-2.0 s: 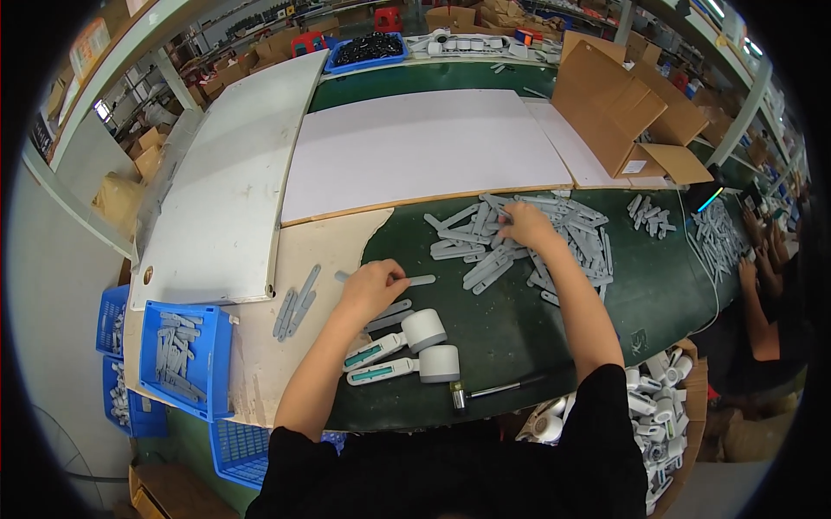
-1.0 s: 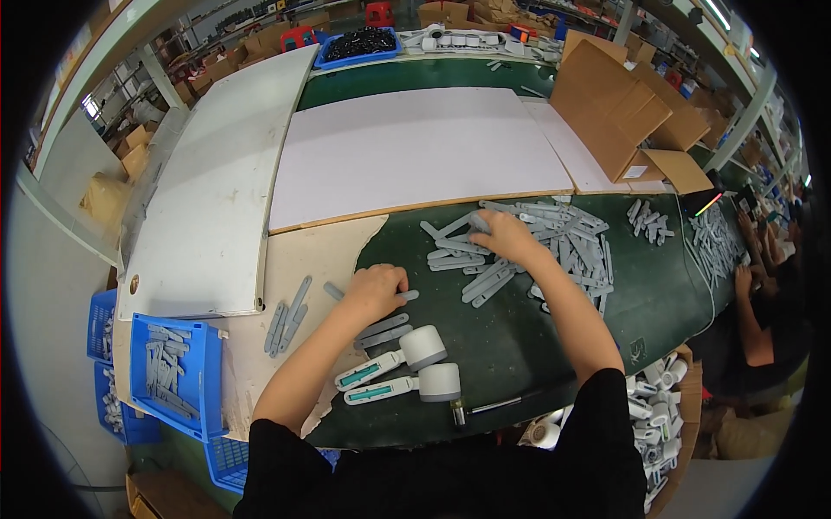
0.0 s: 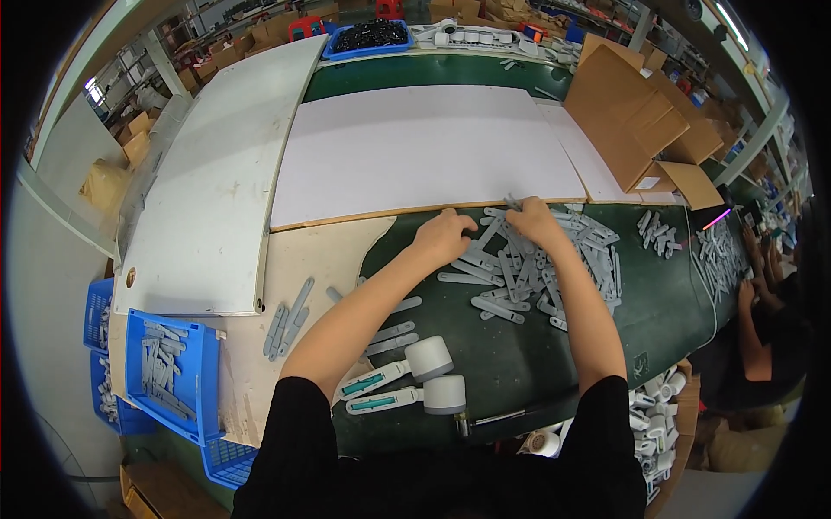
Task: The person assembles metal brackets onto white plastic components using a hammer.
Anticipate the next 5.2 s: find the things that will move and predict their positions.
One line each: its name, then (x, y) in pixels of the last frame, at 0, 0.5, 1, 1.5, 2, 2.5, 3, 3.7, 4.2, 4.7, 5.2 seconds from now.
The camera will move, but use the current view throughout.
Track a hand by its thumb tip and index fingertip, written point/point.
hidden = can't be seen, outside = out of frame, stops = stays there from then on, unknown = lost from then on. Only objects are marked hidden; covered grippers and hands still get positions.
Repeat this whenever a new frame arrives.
bunch of gray strips: (514, 205) (528, 197) (500, 209) (496, 225) (485, 226) (508, 212) (549, 185) (515, 223) (397, 279) (334, 303) (334, 303)
flat gray strip: hidden hidden (470, 282) (459, 265) (466, 278) hidden hidden hidden hidden hidden hidden
left hand: (465, 239)/(465, 232) (458, 271)/(460, 263) (444, 290)/(443, 279) (446, 271)/(446, 266) (445, 257)/(449, 255) (487, 299)/(493, 284) (464, 254)/(466, 242) (481, 244)/(471, 240) (372, 330)/(375, 308) (319, 326)/(312, 309) (478, 290)/(472, 274)
right hand: (505, 212)/(514, 217) (513, 198)/(518, 209) (500, 219)/(505, 208) (500, 239)/(509, 225) (472, 232)/(487, 229) (493, 224)/(500, 216) (536, 183)/(536, 188) (494, 216)/(502, 227) (395, 293)/(409, 298) (364, 269)/(366, 252) (543, 221)/(546, 212)

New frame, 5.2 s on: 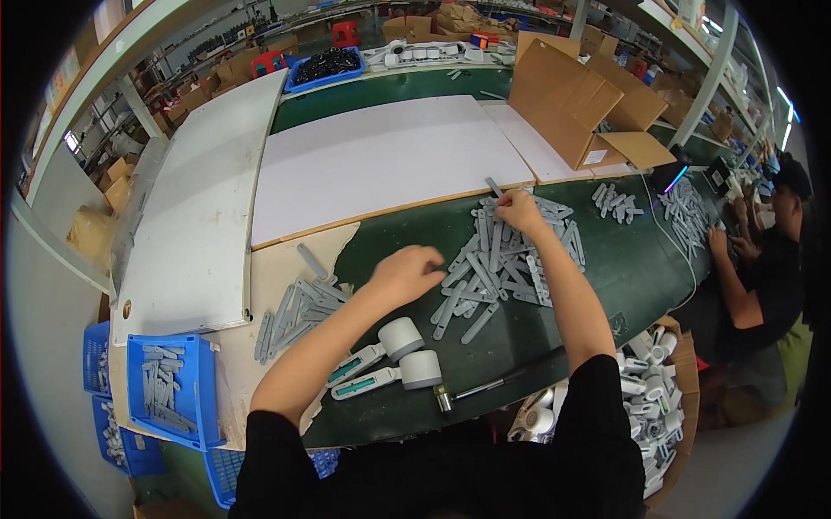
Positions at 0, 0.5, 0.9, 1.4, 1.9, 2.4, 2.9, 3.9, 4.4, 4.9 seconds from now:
bunch of gray strips: hidden (524, 201) (511, 207) (533, 195) (526, 185) (522, 193) (473, 440) hidden hidden hidden
flat gray strip: hidden (493, 232) (385, 269) (370, 278) (356, 287) stops
flat gray strip: hidden hidden hidden hidden (475, 238) (458, 246) (454, 245) (434, 303) (458, 256) (462, 247)
left hand: (441, 276)/(435, 263) (497, 246)/(483, 246) (389, 273)/(376, 271) (412, 262)/(403, 255) (469, 249)/(462, 239) (452, 251)/(447, 246) (449, 247)/(446, 245) (426, 307)/(424, 302) (455, 261)/(457, 255) (459, 256)/(457, 252)
right hand: (499, 209)/(503, 201) (518, 209)/(521, 203) (511, 221)/(511, 210) (522, 196)/(522, 200) (516, 190)/(518, 188) (511, 210)/(518, 213) (471, 438)/(478, 447) (453, 375)/(455, 375) (515, 343)/(508, 336) (507, 229)/(512, 223)

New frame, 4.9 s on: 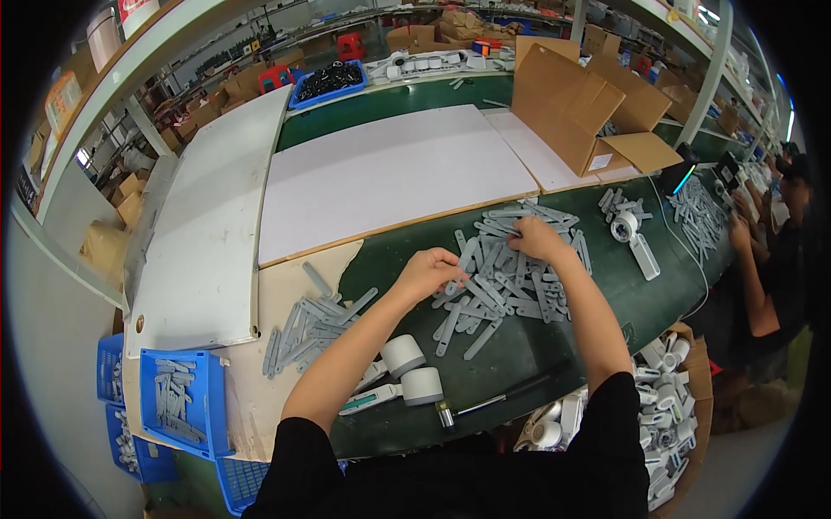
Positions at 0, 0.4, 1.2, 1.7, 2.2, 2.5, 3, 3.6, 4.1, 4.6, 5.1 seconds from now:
bunch of gray strips: (510, 232) (502, 231) (462, 225) (444, 242) (435, 280) (448, 339) (445, 334) (464, 292) (485, 341) (533, 290) (530, 302)
flat gray strip: (462, 261) (490, 259) hidden hidden hidden hidden hidden hidden hidden hidden hidden
left hand: (460, 271)/(458, 266) (472, 262)/(462, 255) (431, 284)/(427, 277) (431, 288)/(419, 279) (401, 310)/(394, 304) (383, 327)/(381, 321) (396, 331)/(394, 327) (436, 332)/(430, 323) (466, 318)/(457, 306) (467, 312)/(458, 303) (479, 317)/(467, 289)
right hand: (510, 240)/(516, 234) (489, 223)/(487, 237) (457, 231)/(467, 232) (437, 254)/(447, 253) (448, 286)/(442, 272) (462, 341)/(447, 330) (458, 336)/(440, 325) (473, 302)/(477, 286) (494, 346)/(483, 332) (512, 305)/(519, 300) (522, 292)/(522, 294)

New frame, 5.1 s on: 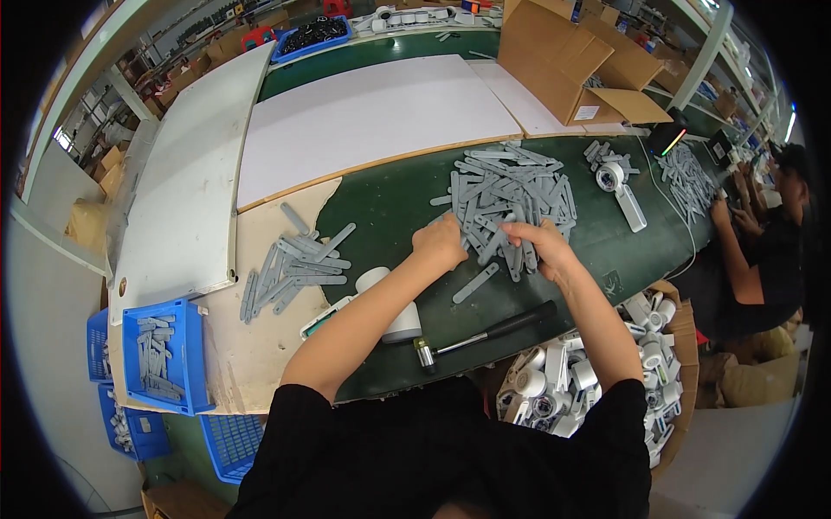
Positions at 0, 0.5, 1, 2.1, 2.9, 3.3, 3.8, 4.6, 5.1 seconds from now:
pair of white plastic fan bodies: (622, 193) (622, 193) (622, 193) (622, 193) (622, 193) (622, 193) (634, 188) (384, 218) (385, 185)
bunch of gray strips: (514, 239) (486, 241) (444, 218) (504, 271) (609, 156) (601, 156) stops
flat gray strip: hidden (440, 236) (403, 210) (485, 241) hidden hidden hidden hidden hidden
left hand: (462, 257)/(450, 229) (431, 251)/(431, 251) (394, 227)/(386, 223) (482, 261)/(472, 255) (408, 229)/(404, 215) (365, 250)/(365, 237) (370, 278)/(368, 264) (407, 206)/(413, 206) (387, 208)/(382, 156)
right hand: (506, 228)/(506, 232) (474, 257)/(473, 252) (440, 232)/(443, 221) (505, 240)/(497, 243) (619, 128)/(608, 132) (634, 181)/(642, 181) (633, 204)/(645, 206) (416, 260)/(424, 217) (514, 343)/(501, 328)

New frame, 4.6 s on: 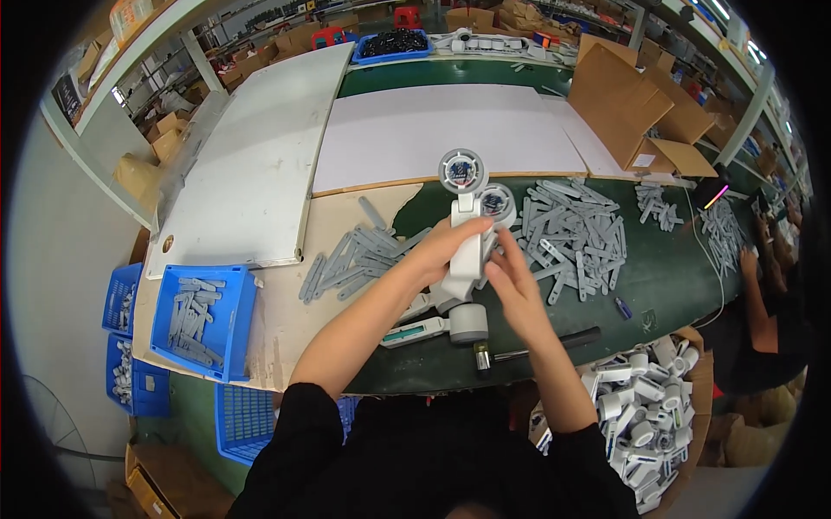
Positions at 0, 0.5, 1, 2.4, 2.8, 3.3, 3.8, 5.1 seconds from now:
black-handled hammer: (526, 352) (531, 357) (529, 361) (494, 367) (485, 374) (480, 370) (483, 366) (462, 377)
white plastic fan body: (439, 326) (439, 326) (439, 326) (430, 339) (434, 348) stops
pair of white plastic fan bodies: (473, 227) (462, 200) (452, 204) stops
flat gray strip: (490, 268) (490, 268) (491, 276) (420, 343) (420, 345) (420, 349) (420, 352) (410, 359)
left hand: (490, 221)/(491, 222) (457, 222)/(460, 173) (484, 273)/(495, 268) (424, 343)/(424, 323) (428, 354)/(426, 333) (428, 357)/(427, 337) (430, 356)/(425, 335) (419, 365)/(410, 350)
right hand: (492, 271)/(502, 234) (558, 363)/(550, 348) (546, 380)/(544, 363) (496, 396)/(491, 379) (487, 396)/(487, 381) (494, 398)/(496, 375) (501, 399)/(502, 371) (484, 410)/(484, 383)

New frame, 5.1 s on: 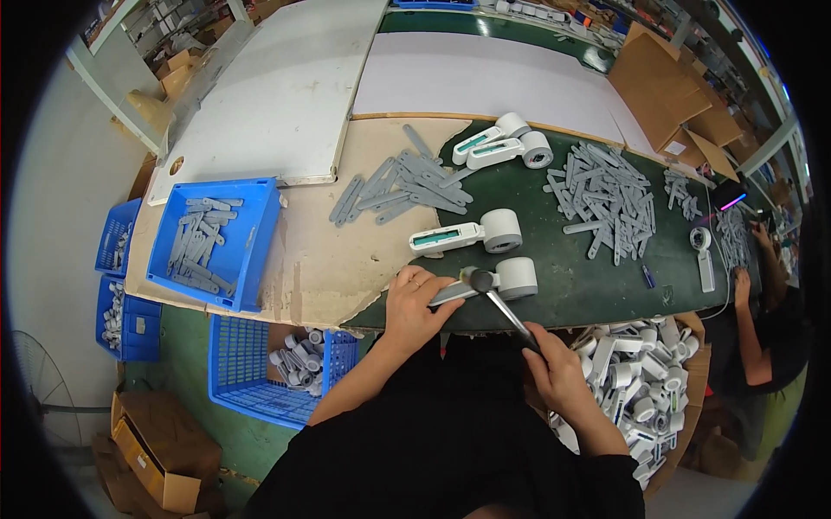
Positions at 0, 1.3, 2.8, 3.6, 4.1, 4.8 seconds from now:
black-handled hammer: (509, 315) (477, 321) (524, 284) (557, 293) (606, 308) (546, 295)
white plastic fan body: (478, 284) (483, 276) (317, 357) hidden hidden hidden
flat gray strip: (453, 293) (469, 281) hidden hidden hidden hidden
flat gray strip: hidden hidden hidden (584, 227) (576, 223) (439, 223)
left hand: (457, 302)/(451, 284) (442, 304)/(438, 285) (306, 386)/(295, 370) (416, 375)/(394, 380) (573, 233)/(573, 224) (427, 229)/(431, 220)
right hand: (526, 354)/(529, 325) (506, 353)/(502, 325) (523, 324)/(522, 299) (550, 326)/(553, 304) (589, 337)/(592, 314) (541, 332)/(539, 308)

